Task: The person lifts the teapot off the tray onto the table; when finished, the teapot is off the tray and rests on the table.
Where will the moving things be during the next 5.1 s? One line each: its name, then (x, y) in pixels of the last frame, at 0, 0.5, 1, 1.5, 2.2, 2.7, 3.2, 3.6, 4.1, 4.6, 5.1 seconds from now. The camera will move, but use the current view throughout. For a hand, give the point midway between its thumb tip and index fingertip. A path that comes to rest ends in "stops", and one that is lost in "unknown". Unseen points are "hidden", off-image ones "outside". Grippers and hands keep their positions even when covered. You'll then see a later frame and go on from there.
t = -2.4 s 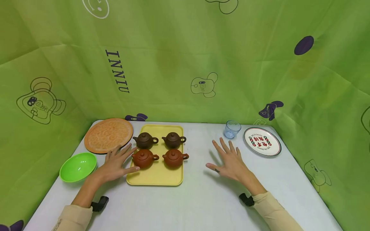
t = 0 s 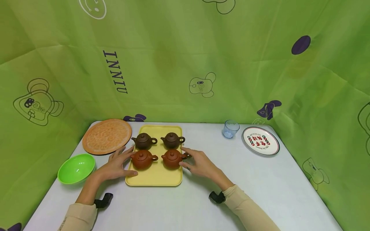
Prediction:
red-brown clay teapot: (172, 158) (172, 158) (172, 158) (172, 159) (172, 159) (174, 159) (183, 152) (191, 149) (196, 145) stops
right hand: (180, 156) (181, 157) (182, 157) (183, 157) (182, 157) (184, 156) (193, 150) (201, 147) (206, 144) stops

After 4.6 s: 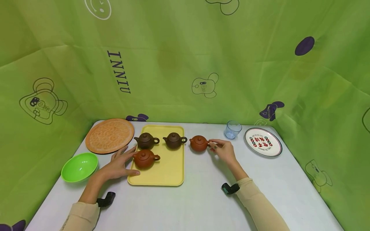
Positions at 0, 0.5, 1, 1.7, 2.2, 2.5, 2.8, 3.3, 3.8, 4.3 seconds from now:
right hand: (210, 143) (210, 142) (210, 142) (210, 142) (210, 142) (211, 138) (209, 137) (195, 139) (179, 147) (163, 156)

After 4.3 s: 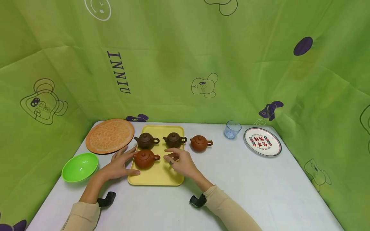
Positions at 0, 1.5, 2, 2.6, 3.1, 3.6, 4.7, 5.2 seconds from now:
red-brown clay teapot: (145, 159) (144, 159) (145, 159) (145, 159) (149, 157) (157, 154) (198, 146) (212, 142)
right hand: (163, 156) (153, 158) (153, 157) (154, 157) (158, 154) (167, 152) (209, 144) (224, 141)

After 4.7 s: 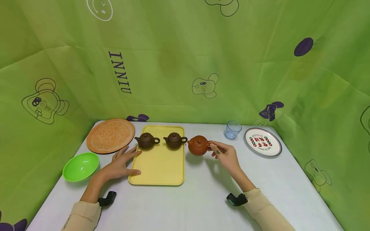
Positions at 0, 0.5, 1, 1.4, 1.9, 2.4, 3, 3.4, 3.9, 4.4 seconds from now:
red-brown clay teapot: (199, 146) (212, 142) (222, 144) (226, 146) stops
right hand: (210, 144) (224, 142) (234, 143) (238, 145) stops

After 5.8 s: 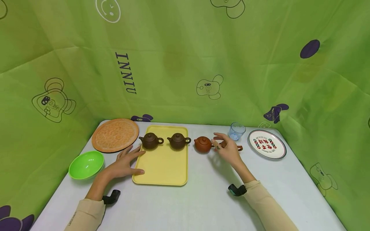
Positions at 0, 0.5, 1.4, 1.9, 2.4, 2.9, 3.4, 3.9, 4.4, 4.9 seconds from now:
dark brown clay teapot: (178, 141) (178, 141) (178, 141) (178, 141) (178, 141) (178, 141) (176, 140) (177, 141) (184, 144) (192, 150)
right hand: (212, 137) (198, 136) (186, 137) (185, 140) (185, 139) (185, 139) (184, 138) (185, 139) (192, 143) (201, 149)

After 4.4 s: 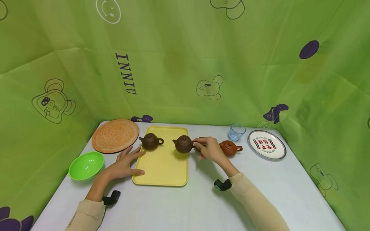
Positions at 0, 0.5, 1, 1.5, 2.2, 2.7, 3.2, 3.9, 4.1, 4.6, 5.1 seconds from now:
dark brown clay teapot: (184, 144) (192, 150) (199, 157) (202, 160) stops
right hand: (193, 143) (201, 149) (209, 156) (212, 159) (213, 160) (213, 159) (213, 160) (214, 154) (213, 152) (196, 148) (175, 148)

